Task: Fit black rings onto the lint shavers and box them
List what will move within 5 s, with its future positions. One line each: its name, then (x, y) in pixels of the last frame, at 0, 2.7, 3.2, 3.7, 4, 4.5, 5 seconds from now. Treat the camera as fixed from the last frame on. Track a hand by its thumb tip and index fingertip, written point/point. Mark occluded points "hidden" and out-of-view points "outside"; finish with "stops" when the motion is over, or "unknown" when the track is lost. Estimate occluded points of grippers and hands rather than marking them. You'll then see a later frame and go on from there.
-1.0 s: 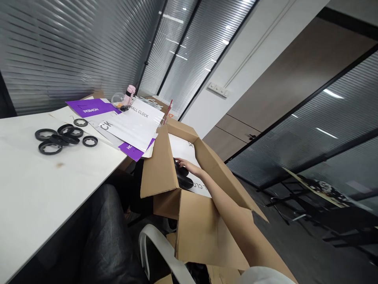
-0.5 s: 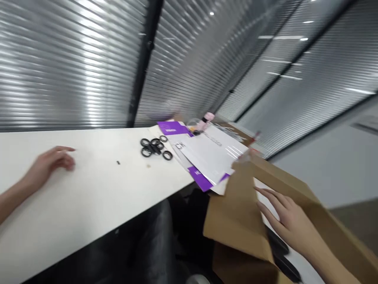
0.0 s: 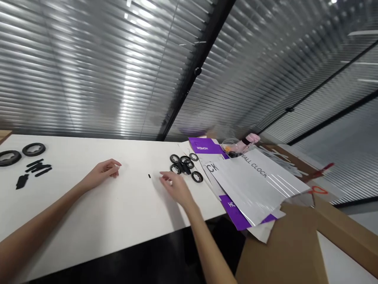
black lint shaver: hidden hidden hidden (108, 156) (128, 155) (133, 158) (133, 159)
black plastic ring: (175, 158) (175, 158) (175, 158) (170, 150) (140, 153) (143, 151) (143, 152)
small black plastic piece: (149, 176) (139, 188) (143, 188) stops
right hand: (163, 179)/(160, 173) (140, 188)/(135, 185) (180, 163)/(178, 162) (168, 151)/(167, 146) (141, 147)/(136, 146) (144, 147)/(138, 146) (144, 147)/(140, 147)

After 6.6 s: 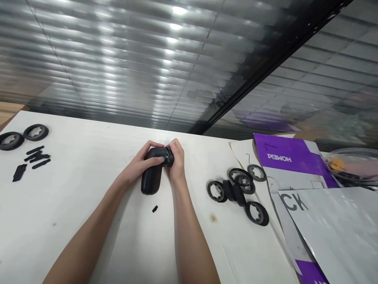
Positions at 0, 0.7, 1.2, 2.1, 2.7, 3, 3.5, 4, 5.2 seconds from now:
black lint shaver: (152, 170) (154, 170) (156, 169) (159, 171) (155, 172) (151, 173) (147, 173) (148, 157) (142, 155)
black plastic ring: (169, 157) (172, 158) (175, 158) (177, 161) (173, 161) (170, 164) (165, 164) (164, 146) (158, 145)
left hand: (163, 158)/(162, 150) (166, 161)/(166, 149) (168, 161)/(171, 151) (170, 161)/(177, 151) (168, 158)/(169, 146) (165, 155)/(167, 144) (163, 152)/(165, 142) (157, 148)/(157, 144) (151, 138)/(151, 149)
right hand: (171, 140)/(172, 153) (172, 144)/(163, 143) (174, 146)/(161, 147) (174, 146)/(163, 148) (170, 149)/(163, 152) (169, 151)/(162, 154) (166, 154)/(162, 156) (169, 142)/(163, 142) (161, 145)/(158, 134)

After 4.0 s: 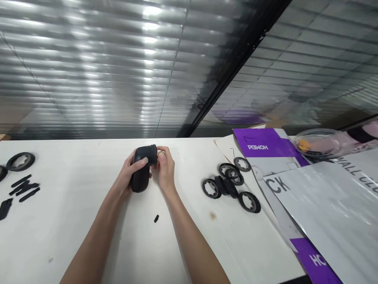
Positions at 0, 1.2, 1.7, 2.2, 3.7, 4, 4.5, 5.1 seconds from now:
left hand: (148, 157)/(148, 153) (141, 149)/(143, 159) (133, 142)/(144, 158) (141, 148)/(144, 152) (139, 146)/(140, 155) (138, 147)/(140, 156) (133, 143)/(145, 155) (135, 143)/(144, 156)
right hand: (160, 150)/(154, 151) (152, 154)/(148, 143) (147, 155)/(147, 145) (150, 153)/(147, 150) (148, 154)/(146, 147) stops

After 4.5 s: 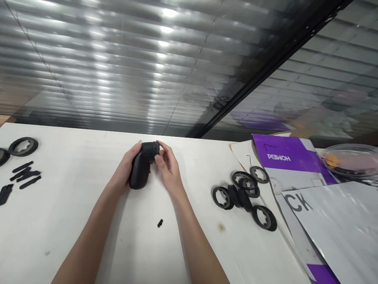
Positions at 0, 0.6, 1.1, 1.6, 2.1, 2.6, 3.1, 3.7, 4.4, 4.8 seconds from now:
black lint shaver: (142, 165) (141, 166) (145, 166) (132, 154) (138, 153) (136, 153) (135, 152) (134, 149) (129, 149) (135, 150)
black plastic ring: (157, 150) (158, 151) (160, 152) (134, 136) (139, 137) (138, 137) (132, 135) (132, 134) (128, 133) (135, 135)
translucent lint container: hidden hidden hidden hidden (148, 164) (152, 169) (151, 162) (147, 156) (148, 150) (146, 157)
left hand: (142, 139)/(152, 152) (144, 139)/(151, 154) (150, 146)/(153, 149) (117, 130)/(138, 144) (123, 137)/(142, 142) (123, 135)/(142, 143) (119, 136)/(140, 142) (116, 135)/(137, 137) (111, 136)/(135, 134) (118, 135)/(138, 136)
right hand: (155, 154)/(154, 142) (155, 154)/(154, 144) (160, 152)/(156, 148) (134, 174)/(147, 144) (133, 174)/(139, 147) (134, 175)/(139, 145) (137, 171)/(141, 148) (144, 160)/(144, 149) (157, 154)/(153, 148) (140, 168)/(143, 151)

